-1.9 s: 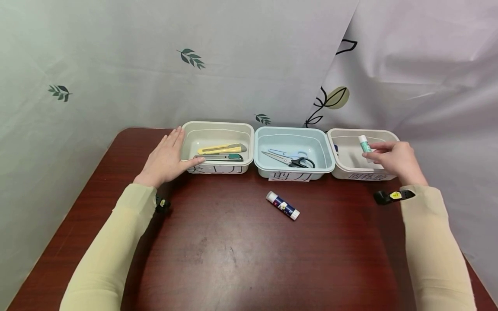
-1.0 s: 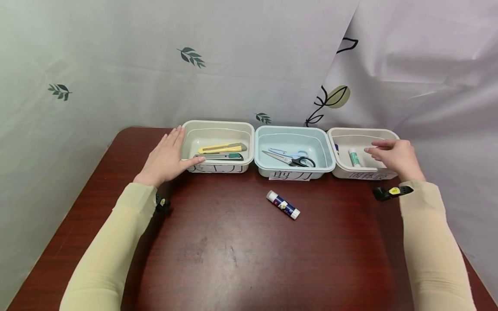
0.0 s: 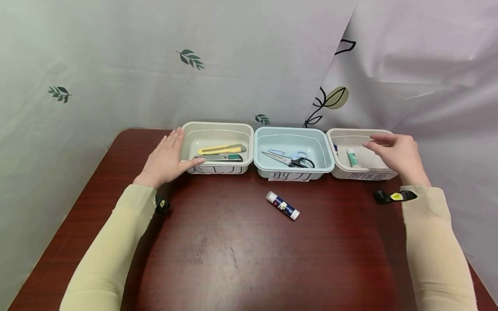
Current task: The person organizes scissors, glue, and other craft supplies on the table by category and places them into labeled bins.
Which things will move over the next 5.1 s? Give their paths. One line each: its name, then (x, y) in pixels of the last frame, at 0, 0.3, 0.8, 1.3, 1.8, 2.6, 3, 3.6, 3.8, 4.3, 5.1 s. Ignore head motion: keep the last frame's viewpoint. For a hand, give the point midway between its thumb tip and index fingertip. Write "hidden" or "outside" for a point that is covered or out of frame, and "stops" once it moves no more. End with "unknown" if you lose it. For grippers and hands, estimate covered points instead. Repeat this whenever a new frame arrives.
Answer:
right hand: (367, 140) (364, 139) (355, 139) (343, 141) (323, 152) (298, 175) (286, 190) (276, 205) stops

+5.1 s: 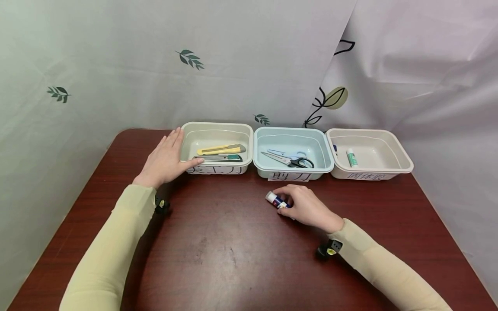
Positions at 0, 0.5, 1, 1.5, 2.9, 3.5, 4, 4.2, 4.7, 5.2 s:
dark blue glue stick with white ends: (282, 205) (285, 203) (291, 201) (300, 193) (355, 158) (367, 152) (383, 148) (384, 146) (379, 148) (368, 160)
right hand: (273, 203) (275, 201) (282, 198) (293, 188) (351, 151) (365, 147) (381, 140) stops

